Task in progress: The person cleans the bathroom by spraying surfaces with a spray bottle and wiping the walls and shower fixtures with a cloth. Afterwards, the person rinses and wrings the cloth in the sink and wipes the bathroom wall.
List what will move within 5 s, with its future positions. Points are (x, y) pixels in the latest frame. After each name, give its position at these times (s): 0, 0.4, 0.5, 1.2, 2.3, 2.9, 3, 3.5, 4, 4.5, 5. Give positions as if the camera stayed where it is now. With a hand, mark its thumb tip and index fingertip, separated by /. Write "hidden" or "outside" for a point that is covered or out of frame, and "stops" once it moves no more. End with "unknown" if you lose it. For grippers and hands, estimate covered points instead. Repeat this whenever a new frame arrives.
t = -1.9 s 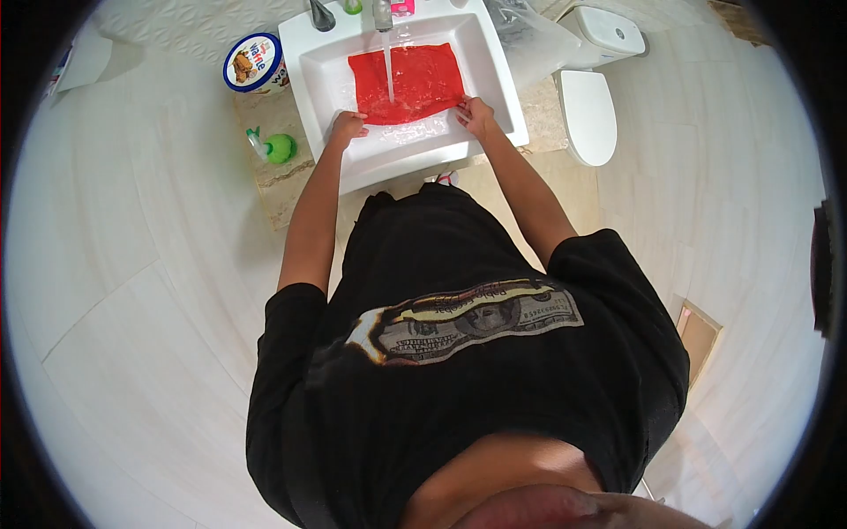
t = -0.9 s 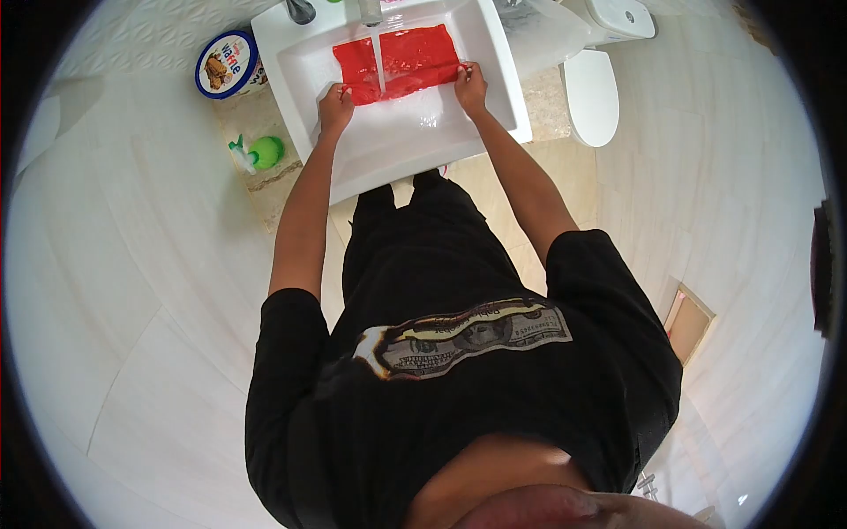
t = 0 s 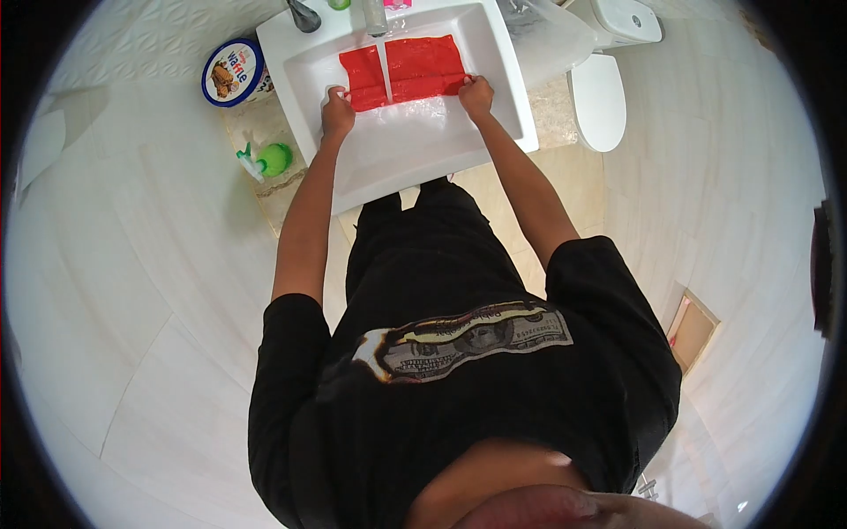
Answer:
left hand: (349, 95)/(341, 89) (354, 102)/(352, 97) (355, 103)/(353, 97) (360, 119)/(363, 106) (355, 115)/(361, 108) (362, 95)/(364, 88) (363, 93)/(364, 86) (351, 81)/(340, 75) (353, 82)/(338, 74) (365, 90)/(344, 96) (369, 87)/(361, 96)
right hand: (466, 78)/(469, 78) (464, 85)/(469, 83) (464, 85)/(470, 80) (455, 106)/(442, 84) (460, 100)/(455, 85) (459, 86)/(456, 74) (460, 84)/(458, 75) (460, 76)/(461, 75) (452, 74)/(453, 75) (453, 79)/(461, 82) (455, 78)/(461, 75)

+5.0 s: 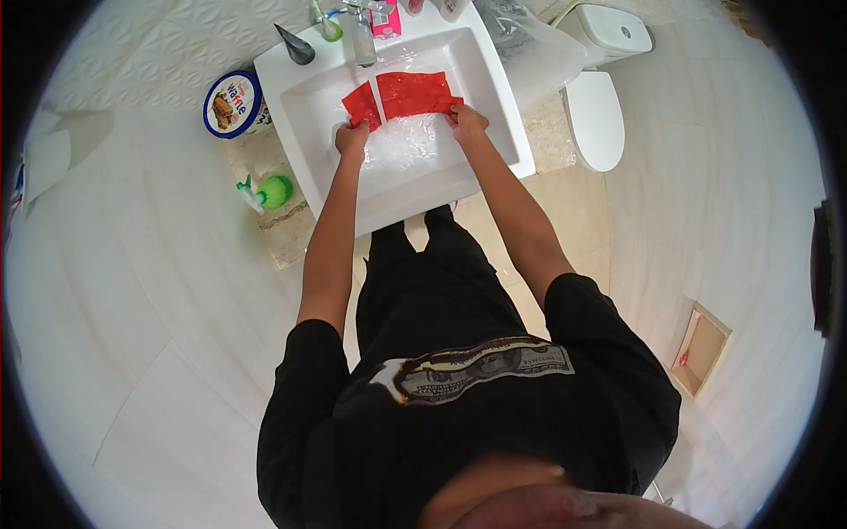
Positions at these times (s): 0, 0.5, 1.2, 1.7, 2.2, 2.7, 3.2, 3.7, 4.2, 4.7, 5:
red cloth: (400, 97) (399, 94) (401, 135) (399, 137) (400, 142) (395, 145) stops
left hand: (365, 118)/(359, 127) (352, 110)/(349, 118) (363, 156)/(339, 160) (364, 166)/(345, 160) (369, 173)/(363, 161) (362, 180)/(362, 162) (361, 176)/(356, 163) (357, 179)/(355, 166) (364, 175)/(356, 163) (363, 182)/(367, 168) (362, 175)/(364, 166)
right hand: (449, 106)/(456, 102) (456, 97)/(465, 93) (457, 136)/(461, 130) (454, 134)/(462, 129) (457, 132)/(456, 125) (446, 150)/(434, 131) (449, 137)/(445, 133) (444, 133)/(441, 127) (448, 135)/(450, 122) (443, 150)/(430, 145) (438, 144)/(429, 137)

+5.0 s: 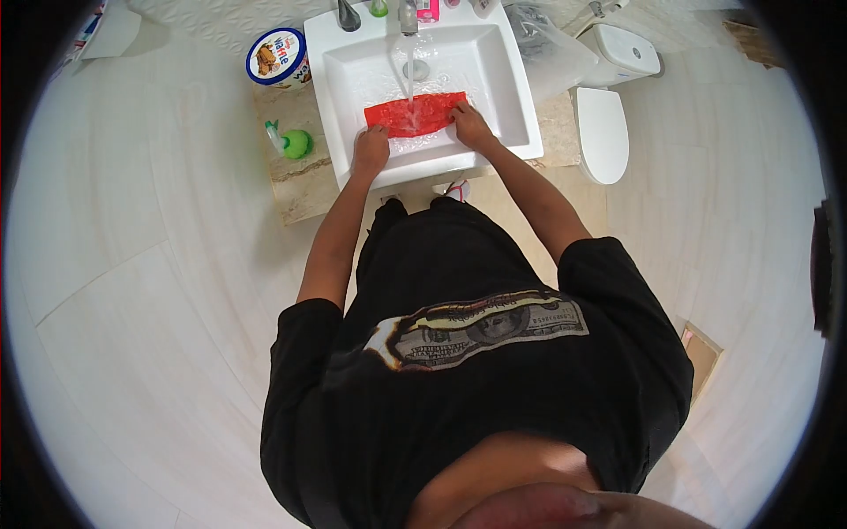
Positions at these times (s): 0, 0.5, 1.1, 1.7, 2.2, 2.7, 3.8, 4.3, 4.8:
red cloth: (416, 115) (417, 124) (421, 119) (425, 118) (424, 130) (427, 119) (427, 99) (414, 110) (410, 111)
left hand: (384, 138)/(387, 130) (377, 131)/(377, 119) (392, 125)/(392, 110) (392, 126)/(396, 118) (396, 125)/(397, 130) (419, 120)/(408, 136) (430, 108)/(436, 107) (399, 98)/(423, 90) (393, 94)/(412, 98)
right hand: (457, 121)/(450, 114) (460, 125)/(458, 115) (449, 134)/(447, 112) (462, 123)/(452, 111) (448, 128)/(450, 121) (458, 100)/(460, 110) (437, 70)/(430, 79) (423, 104)/(423, 98) (429, 89)/(436, 72)

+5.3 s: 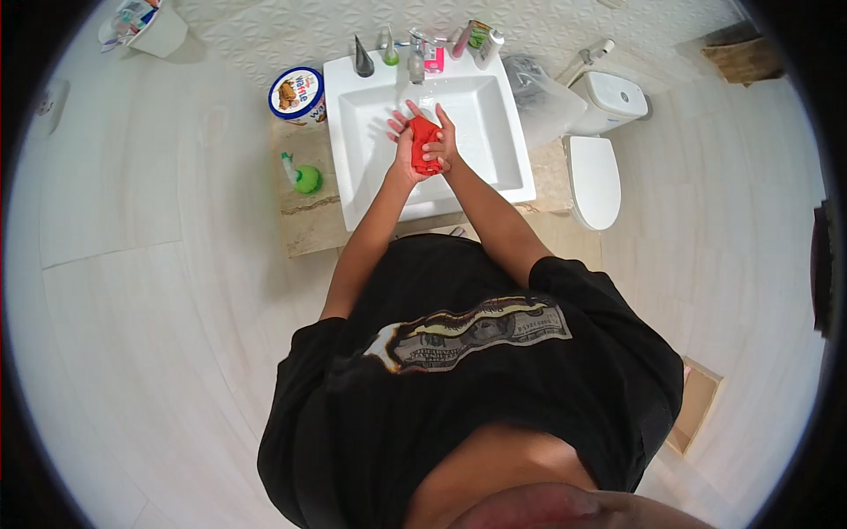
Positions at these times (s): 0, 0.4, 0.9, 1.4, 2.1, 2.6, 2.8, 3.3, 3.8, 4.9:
red cloth: (425, 144) (418, 151) (420, 166) (426, 172) (433, 171) (439, 171) (432, 162) (431, 165) (420, 164) (433, 148)
left hand: (414, 119)/(437, 133) (406, 129)/(435, 139) (428, 152)/(432, 159) (431, 181)/(423, 182) (429, 187)/(427, 182) (453, 176)/(443, 182) (443, 163)/(444, 172) (444, 171)/(436, 176) (435, 167)/(426, 176) (443, 155)/(436, 164)
right hand: (433, 104)/(407, 105) (427, 103)/(423, 122) (418, 131)/(420, 142) (427, 152)/(423, 147) (433, 149)/(428, 152) (440, 132)/(409, 143) (455, 117)/(407, 126) (424, 137)/(409, 132) (421, 144)/(413, 142) (456, 103)/(394, 111)

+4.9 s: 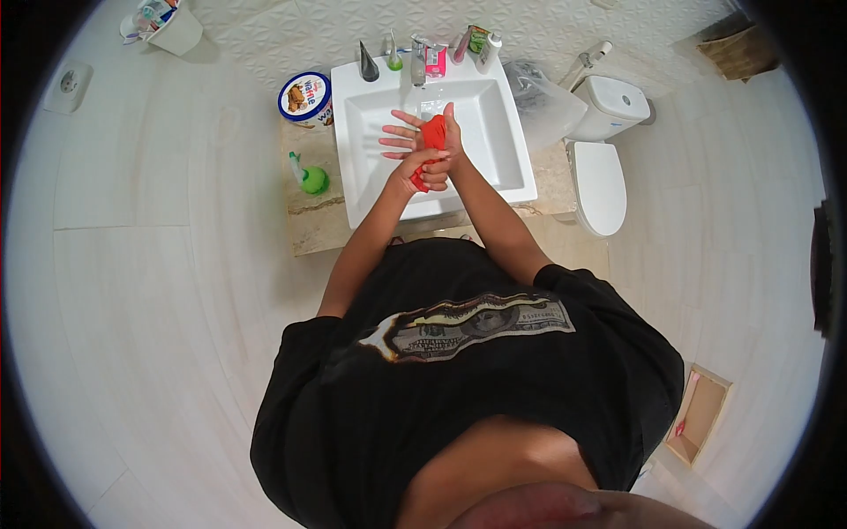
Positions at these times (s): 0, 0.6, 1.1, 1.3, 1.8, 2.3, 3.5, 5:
red cloth: (431, 144) (427, 158) (420, 163) (420, 164) (422, 186) hidden (455, 131) (437, 188)
left hand: (441, 151)/(434, 160) (437, 149)/(431, 155) (435, 160)/(427, 163) (433, 164)/(427, 166) (436, 171)/(431, 179) (442, 176)/(435, 179) (466, 136)/(458, 147) (447, 166)/(444, 172)
right hand: (453, 101)/(394, 110) (417, 118)/(422, 129) (419, 124)/(415, 138) (420, 129)/(413, 139) (428, 143)/(416, 145) (435, 145)/(427, 146) (476, 84)/(429, 81) (433, 132)/(425, 136)

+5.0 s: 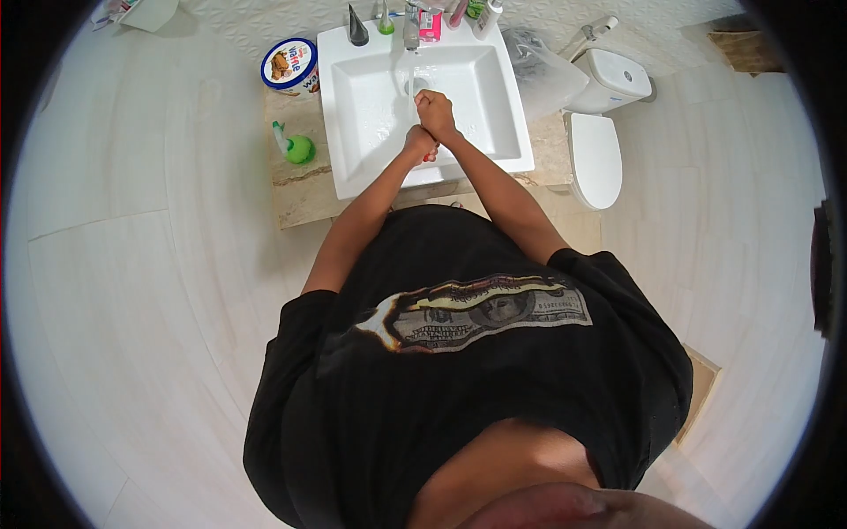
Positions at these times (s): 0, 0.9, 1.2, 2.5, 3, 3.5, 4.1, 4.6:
red cloth: (429, 156) (392, 108) (388, 101) (443, 135) (433, 167) (422, 124) (419, 135) (416, 142)
left hand: (439, 133)/(436, 139) (405, 102)/(402, 111) (392, 82)/(394, 89) (422, 110)/(473, 172) (412, 157)/(458, 177) (434, 125)/(432, 138) (434, 138)/(429, 145) (431, 141)/(425, 148)
right hand: (425, 98)/(416, 103) (422, 84)/(414, 82) (423, 94)/(397, 96) (478, 43)/(479, 73) (464, 83)/(470, 116) (411, 69)/(414, 88) (401, 95)/(404, 113) (383, 107)/(397, 125)

